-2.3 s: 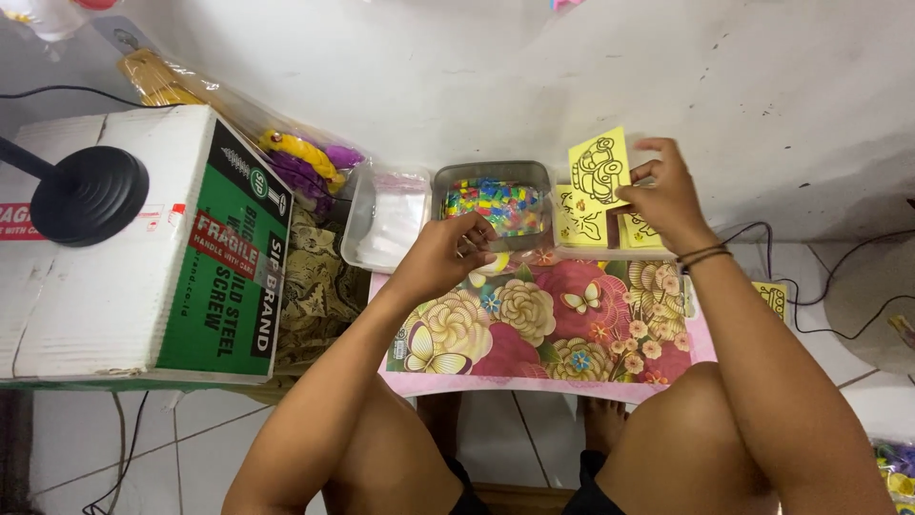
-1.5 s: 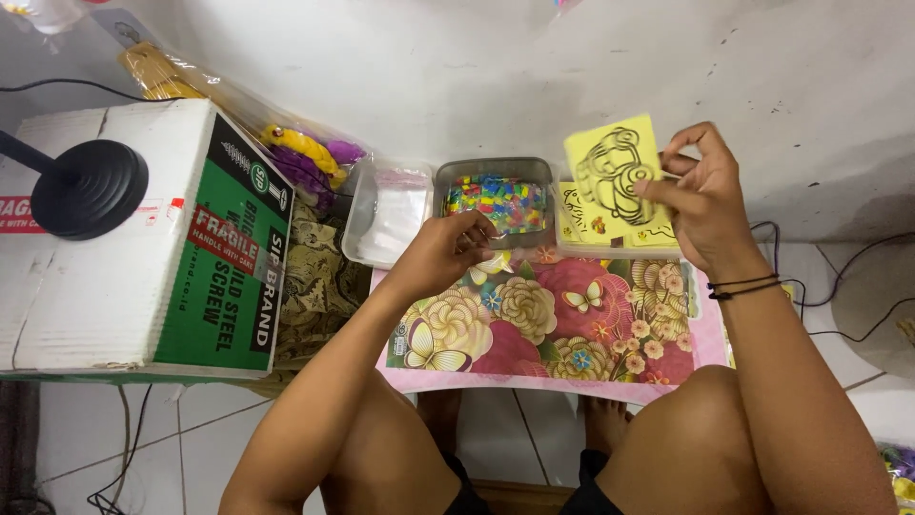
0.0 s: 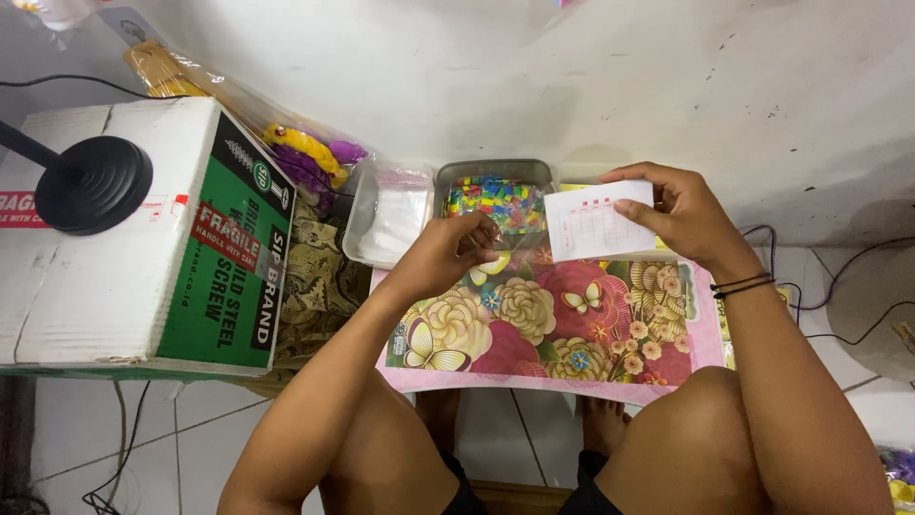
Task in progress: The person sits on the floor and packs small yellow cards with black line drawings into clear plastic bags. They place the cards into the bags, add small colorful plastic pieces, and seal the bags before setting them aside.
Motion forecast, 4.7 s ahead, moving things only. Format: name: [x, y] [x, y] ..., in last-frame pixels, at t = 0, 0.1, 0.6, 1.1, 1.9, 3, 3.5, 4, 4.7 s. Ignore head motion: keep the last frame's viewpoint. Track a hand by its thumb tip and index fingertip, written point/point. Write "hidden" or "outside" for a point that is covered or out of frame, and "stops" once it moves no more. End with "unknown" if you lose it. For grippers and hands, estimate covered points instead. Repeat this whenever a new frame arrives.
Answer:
yellow card with car drawing: [599, 220] [595, 223] [571, 227] [589, 218] [548, 240] [534, 262] [545, 200] [504, 207] [490, 209]
clear plastic bag: [512, 252] [512, 251] [526, 255] [551, 246] [553, 237] [544, 252] [563, 196] [526, 204] [512, 204]
left hand: [492, 256]/[497, 238] [494, 259]/[501, 241] [502, 265]/[512, 243] [501, 271]/[507, 268] [508, 262]/[511, 265] [525, 241]/[521, 234] [515, 224]/[507, 229] [485, 216]/[490, 208] [470, 223]/[474, 208]
right hand: [617, 206]/[605, 177] [611, 211]/[603, 168] [589, 203]/[579, 203] [614, 195]/[597, 183] [619, 234]/[583, 238] [572, 246]/[562, 212] [597, 199]/[603, 181] [651, 194]/[645, 191] [632, 223]/[648, 197]

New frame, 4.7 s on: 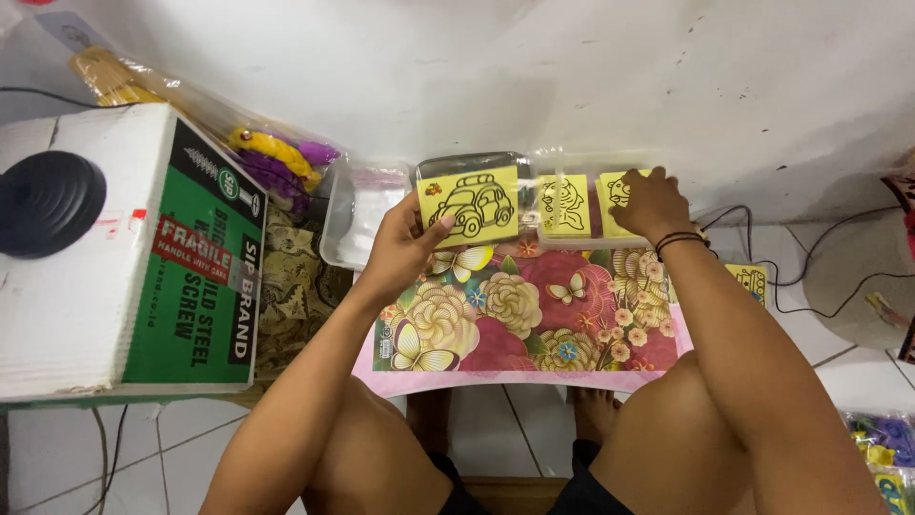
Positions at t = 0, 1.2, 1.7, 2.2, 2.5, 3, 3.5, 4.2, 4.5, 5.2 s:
yellow card with car drawing: [469, 205] [452, 206] [451, 206] [440, 202] [439, 199] [461, 201] [459, 209] [471, 225] [476, 235] [484, 250]
clear plastic bag: [490, 199] [467, 204] [467, 203] [458, 197] [459, 193] [482, 196] [484, 204] [491, 220] [497, 229] [507, 244]
strip of small colorful plastic pieces: hidden hidden hidden hidden [520, 183] [539, 182] [544, 179] [510, 204] [509, 219] [491, 226]
left hand: [448, 220]/[452, 204] [421, 206]/[434, 203] [418, 207]/[426, 184] [409, 201]/[421, 178] [405, 201]/[420, 186] [429, 204]/[446, 197] [428, 205]/[439, 210] [453, 225]/[458, 220] [458, 231]/[465, 226] [474, 239]/[478, 227]
right hand: [614, 211]/[628, 184] [504, 227]/[491, 216] [497, 242]/[478, 225] [496, 239]/[482, 207] [518, 189]/[512, 173] [547, 174]/[550, 153] [567, 168]/[569, 156] [510, 207]/[531, 160] [511, 219]/[522, 217] [502, 229]/[519, 234]

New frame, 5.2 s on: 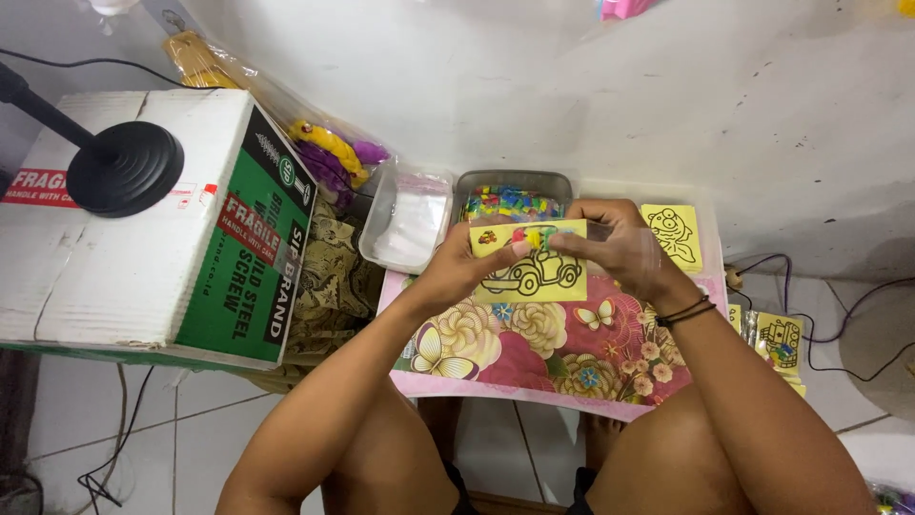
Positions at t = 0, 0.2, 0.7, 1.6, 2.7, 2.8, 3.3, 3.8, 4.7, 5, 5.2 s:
yellow card with car drawing: [529, 260] [528, 267] [550, 253] [552, 256] [521, 224] [498, 203] [492, 204] stops
clear plastic bag: [552, 257] [551, 264] [571, 253] [573, 253] [538, 220] [513, 198] [508, 200] [510, 203] [511, 203] [513, 202] [520, 204]
strip of small colorful plastic pieces: [539, 237] [542, 247] [536, 231] [539, 236] [503, 201] [478, 184] stops
left hand: [521, 248]/[524, 237] [523, 253]/[526, 244] [507, 233]/[521, 231] [512, 239]/[528, 227] [482, 211]/[496, 218] [458, 196]/[476, 207] [458, 197]/[473, 201] [457, 199]/[473, 205] [456, 197]/[473, 202] stops
right hand: [549, 242]/[565, 249] [567, 247]/[558, 242] [567, 234]/[576, 227] [566, 238]/[566, 227] [572, 189]/[565, 193] [592, 167]/[571, 183] [485, 272]/[499, 274] [458, 281]/[465, 275] [536, 234]/[530, 212] [607, 181]/[603, 175] [648, 173]/[646, 175]

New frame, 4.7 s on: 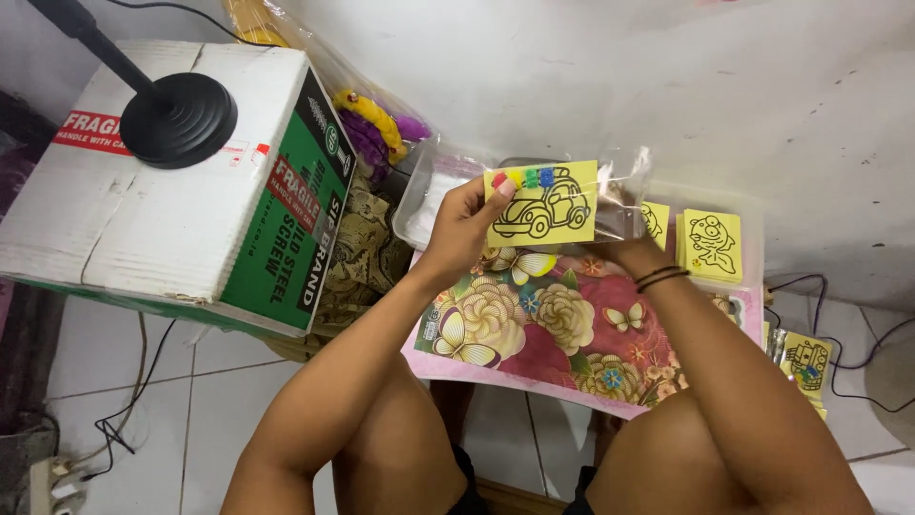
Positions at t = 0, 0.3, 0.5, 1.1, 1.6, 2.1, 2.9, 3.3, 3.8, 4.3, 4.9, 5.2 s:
yellow card with car drawing: [540, 203] [539, 202] [544, 204] [580, 227] [593, 241] [588, 223] [585, 211] [579, 194] [646, 234] [607, 254] [602, 250] [600, 249]
clear plastic bag: [563, 199] [565, 197] [572, 200] [604, 224] [614, 240] [609, 218] [607, 208] [604, 180] [649, 227] [608, 244] [602, 247] [600, 247]
strip of small colorful plastic pieces: [525, 179] [524, 177] [527, 179] [560, 199] [572, 212] [564, 199] [560, 189] [555, 175] [618, 242] [579, 264] stops
left hand: [507, 187]/[522, 194] [508, 185]/[521, 192] [511, 189]/[527, 191] [538, 203]/[550, 217] [548, 218]/[552, 236] [546, 207]/[557, 219] [541, 205]/[551, 213] [536, 192]/[553, 201] [564, 229]/[559, 178] [566, 225]/[551, 184] [565, 220]/[563, 215] [564, 219]/[559, 212]
right hand: [570, 232]/[567, 209] [659, 186]/[657, 179] [712, 182]/[709, 184] [641, 226]/[644, 206] [619, 252]/[617, 237] [701, 195]/[652, 219] [759, 176]/[611, 214] [663, 215]/[715, 119] [683, 208]/[742, 116] [638, 223]/[647, 185] [635, 211]/[635, 217] [638, 212]/[640, 235]

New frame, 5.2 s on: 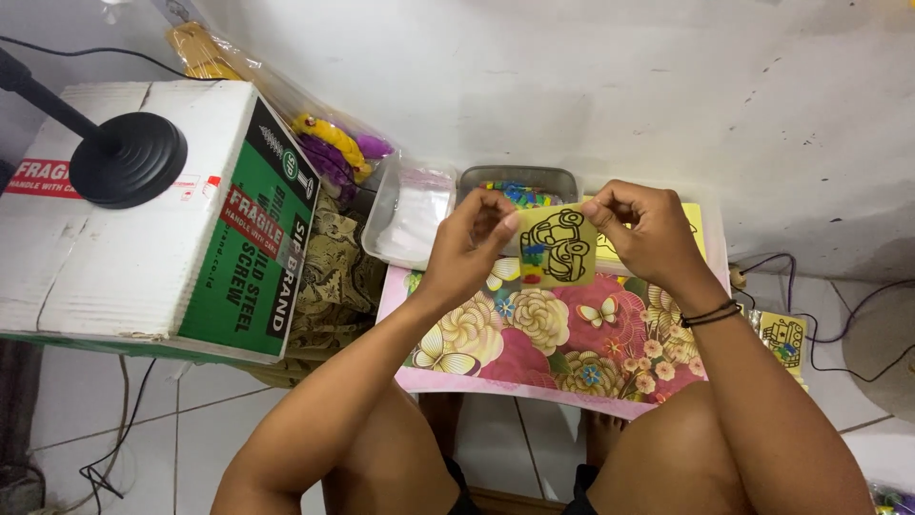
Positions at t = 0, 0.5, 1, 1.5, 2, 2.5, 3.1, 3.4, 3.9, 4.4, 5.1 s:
yellow card with car drawing: [556, 245] [561, 251] [559, 257] [583, 258] [604, 230] [588, 247] [555, 292] [557, 271] [563, 238] [684, 201] [838, 391]
clear plastic bag: [556, 243] [561, 249] [559, 257] [583, 258] [604, 230] [588, 247] [555, 292] [557, 271] [563, 238] [684, 201] [838, 391]
strip of small colorful plastic pieces: [532, 262] [537, 269] [533, 272] [557, 271] [577, 228] [567, 234] [534, 294] [531, 278] [536, 251] [648, 219] [809, 392]
left hand: [516, 219]/[513, 212] [514, 235]/[529, 221] [505, 258]/[531, 221] [524, 250]/[523, 201] [560, 256]/[561, 240] [541, 246]/[542, 242] [543, 266]/[552, 206] [526, 242]/[537, 235] [521, 233]/[529, 201] [532, 249]/[537, 207] [536, 262]/[548, 241]
right hand: [589, 205]/[594, 227] [597, 199]/[587, 216] [592, 242]/[582, 213] [616, 240]/[608, 214] [642, 237]/[644, 219] [614, 253]/[636, 274] [597, 289]/[598, 290] [586, 257]/[600, 265] [591, 209]/[599, 211] [730, 195]/[756, 180] [868, 400]/[882, 381]

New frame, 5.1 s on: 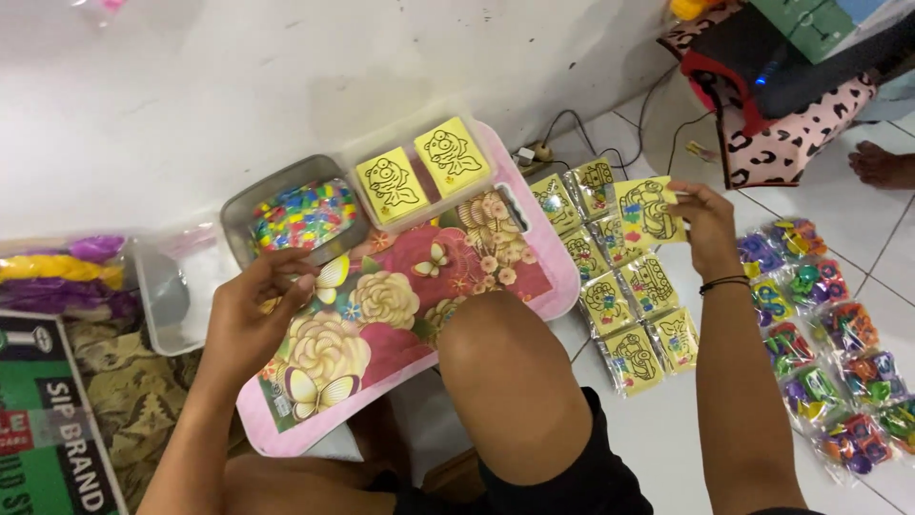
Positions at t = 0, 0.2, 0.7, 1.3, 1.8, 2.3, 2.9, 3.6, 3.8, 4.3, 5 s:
yellow card with car drawing: [649, 210] [637, 229] [620, 227] [622, 235] hidden hidden hidden hidden hidden hidden hidden
clear plastic bag: [649, 210] [637, 229] [620, 227] [622, 235] hidden hidden hidden hidden hidden hidden hidden
strip of small colorful plastic pieces: [632, 225] [621, 242] hidden hidden hidden hidden hidden hidden hidden hidden hidden
clear plastic bag: hidden hidden hidden hidden hidden hidden [215, 276] [203, 280] [196, 289] [234, 253] [282, 267]
left hand: [306, 284]/[309, 255] [307, 286]/[309, 260] [313, 296]/[313, 275] [318, 295]/[320, 275] [325, 319]/[331, 304] [337, 354]/[322, 361] [332, 370]/[314, 373] [332, 370]/[313, 375] [332, 368]/[316, 371] [306, 315]/[312, 295] [260, 257]/[268, 243]
right hand: [669, 205]/[671, 183] [654, 226]/[657, 202] [642, 229]/[633, 210] [637, 244]/[635, 225] [603, 155]/[596, 142] [311, 244]/[279, 234] [250, 307]/[239, 295] [231, 307]/[235, 307] [212, 315]/[213, 312] [222, 225]/[209, 223] [331, 323]/[329, 294]

